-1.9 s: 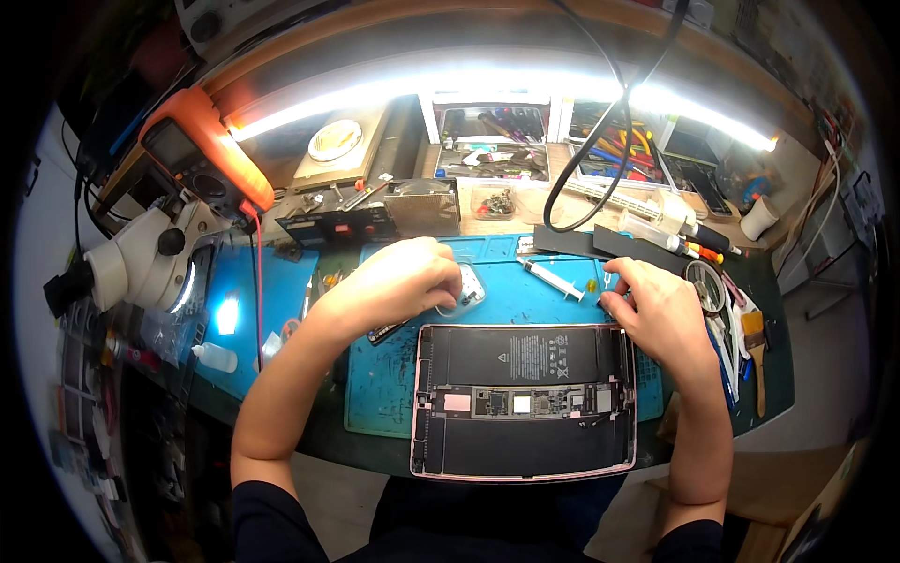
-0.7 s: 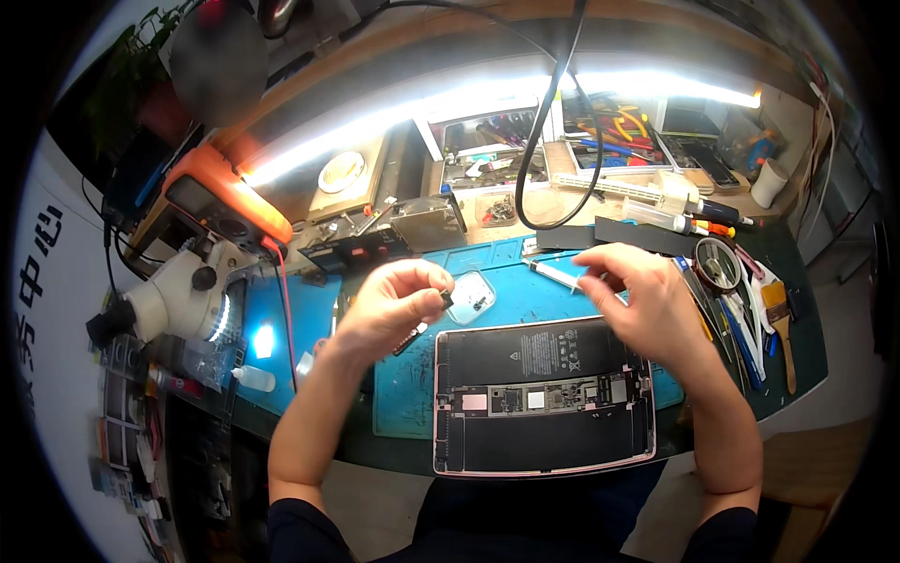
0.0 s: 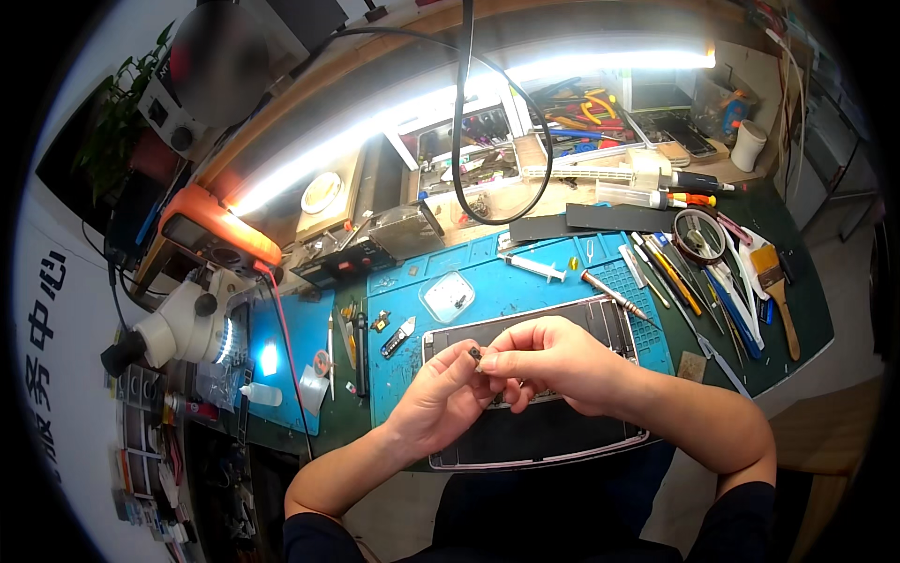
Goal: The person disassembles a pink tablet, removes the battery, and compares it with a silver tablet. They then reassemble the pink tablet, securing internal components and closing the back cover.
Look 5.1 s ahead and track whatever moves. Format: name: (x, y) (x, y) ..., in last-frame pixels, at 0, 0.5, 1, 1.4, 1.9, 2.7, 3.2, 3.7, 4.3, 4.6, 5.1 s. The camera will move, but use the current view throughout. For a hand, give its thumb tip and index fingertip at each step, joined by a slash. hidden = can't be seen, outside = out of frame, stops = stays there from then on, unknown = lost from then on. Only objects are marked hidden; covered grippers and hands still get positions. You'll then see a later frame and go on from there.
small black camera module with flex cable: (477, 355) (474, 356) (482, 384) (481, 387) (492, 366) (466, 394) (487, 355) (485, 359) (481, 362) (478, 360) (479, 354)
left hand: (461, 353)/(484, 358) (458, 363)/(464, 352) (479, 393)/(471, 376) (472, 394)/(476, 379) (451, 389)/(456, 358) (421, 418)/(413, 401) (462, 460)/(449, 395) (462, 458)/(446, 393) (449, 442)/(444, 393) (444, 439)/(442, 396) (433, 432)/(440, 397)
right hand: (481, 358)/(482, 372) (488, 354)/(483, 366) (489, 379)/(487, 381) (492, 400)/(489, 383) (507, 375)/(495, 363) (482, 392)/(469, 384) (503, 356)/(490, 347) (501, 358)/(491, 349) (497, 360)/(490, 352) (496, 358)/(488, 350) (498, 352)/(490, 346)

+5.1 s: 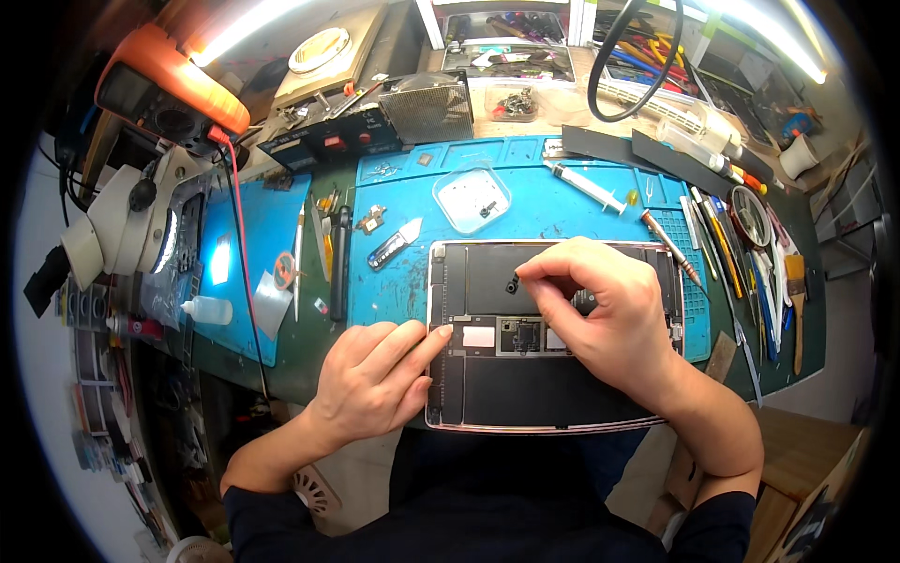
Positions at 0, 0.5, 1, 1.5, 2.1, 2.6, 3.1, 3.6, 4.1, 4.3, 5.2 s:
left hand: (425, 374)/(442, 330) (441, 373)/(447, 308) (453, 385)/(452, 314) (458, 393)/(457, 320) (456, 393)/(458, 319) (459, 393)/(461, 315) (457, 389)/(456, 314) (433, 363)/(439, 307) (441, 363)/(447, 304) (432, 353)/(440, 303) (425, 355)/(453, 316)

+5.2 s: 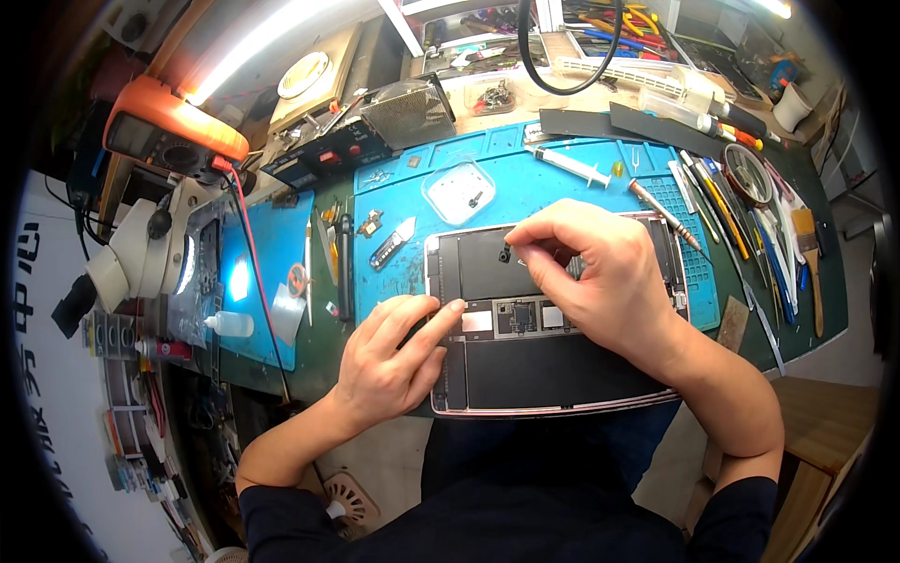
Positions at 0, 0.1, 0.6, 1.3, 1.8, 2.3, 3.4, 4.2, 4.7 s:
small black camera module with flex cable: (505, 253) (505, 252) (507, 252) (509, 246) (516, 233) (548, 191) (516, 266) (513, 262) (512, 256)
left hand: (432, 348)/(454, 307) (432, 348)/(457, 306) (428, 345)/(453, 307) (427, 347)/(447, 309) (426, 348)/(447, 308) (421, 349)/(444, 308) (509, 293)/(511, 253) (498, 274)/(516, 252) (500, 277)/(506, 252)
right hand: (527, 249)/(522, 243) (527, 249)/(522, 243) (530, 247)/(523, 238) (532, 244)/(525, 233) (540, 237)/(529, 221) (569, 192)/(558, 173) (533, 271)/(522, 258) (535, 268)/(523, 255) (536, 268)/(531, 247)

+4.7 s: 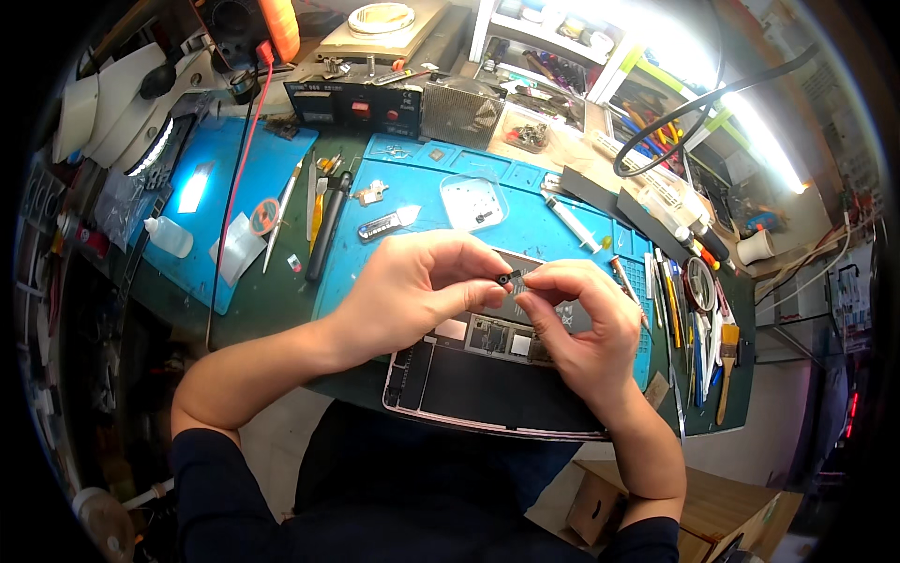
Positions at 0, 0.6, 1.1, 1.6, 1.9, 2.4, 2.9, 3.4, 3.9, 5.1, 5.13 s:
small black camera module with flex cable: (508, 280) (504, 285) (462, 303) (424, 320) (420, 322) (420, 323) (426, 332) (424, 331) (424, 329) (408, 328) (408, 327)
left hand: (491, 295)/(502, 274) (490, 289)/(510, 271) (393, 287)/(411, 253) (375, 336)/(383, 312) (387, 352)/(399, 318) (400, 367)/(402, 335) (408, 386)/(419, 341) (405, 386)/(417, 341) (406, 380)/(414, 340) (383, 371)/(395, 336) (383, 371)/(395, 336)
right hand: (524, 298)/(531, 279) (520, 300)/(522, 287) (472, 356)/(469, 344) (443, 341)/(436, 328) (442, 342)/(433, 327) (446, 345)/(435, 326) (471, 362)/(444, 329) (466, 368)/(440, 328) (465, 368)/(442, 330) (441, 369)/(446, 355) (441, 369)/(446, 355)

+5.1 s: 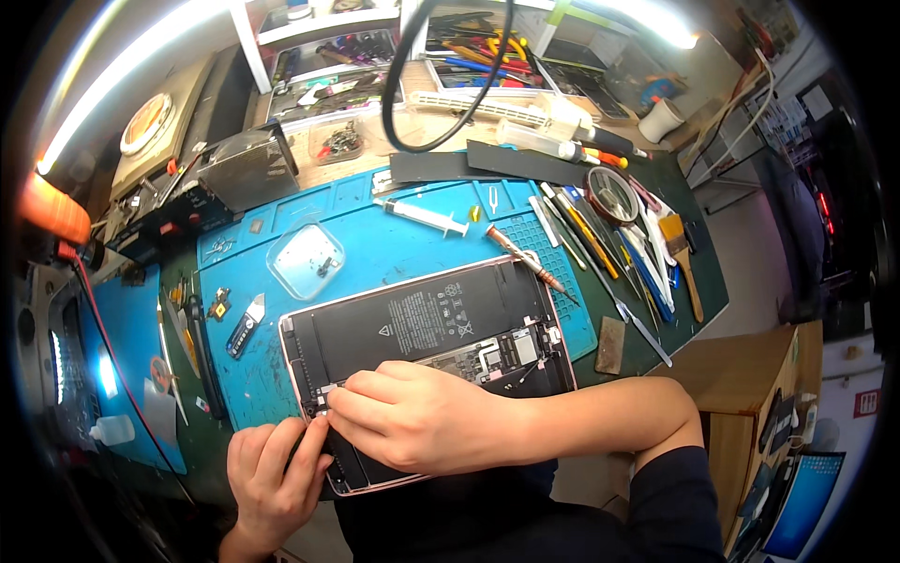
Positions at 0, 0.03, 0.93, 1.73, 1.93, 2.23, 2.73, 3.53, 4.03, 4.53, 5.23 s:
right hand: (370, 435)/(367, 419) (370, 434)/(368, 419) (360, 436)/(373, 428) (364, 436)/(362, 420) (363, 436)/(361, 420) (363, 437)/(363, 423) (361, 435)/(361, 421) (358, 428)/(352, 414) (351, 425)/(360, 418) (450, 225)/(436, 218) (474, 198)/(471, 189)

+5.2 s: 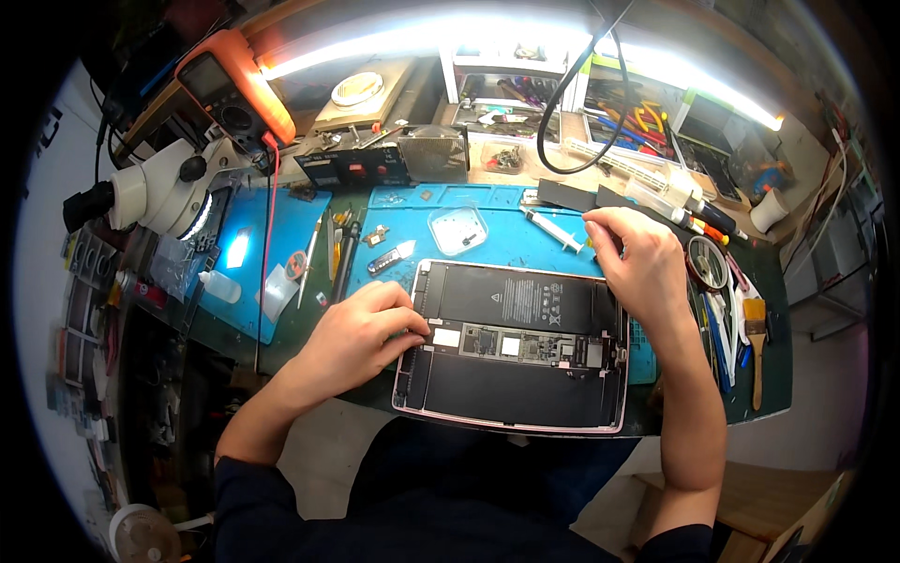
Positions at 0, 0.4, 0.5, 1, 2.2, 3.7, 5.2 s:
left hand: (416, 343)/(421, 332) (416, 338)/(416, 329) (417, 336)/(416, 328) (424, 284)/(420, 276) (427, 316)/(424, 309) (366, 217)/(377, 194) (363, 220)/(374, 191)
right hand: (593, 227)/(593, 221) (592, 226)/(593, 223) (592, 225)/(593, 222) (596, 222)/(597, 220) (597, 230)/(597, 226) (626, 267)/(628, 248) (620, 267)/(624, 248)

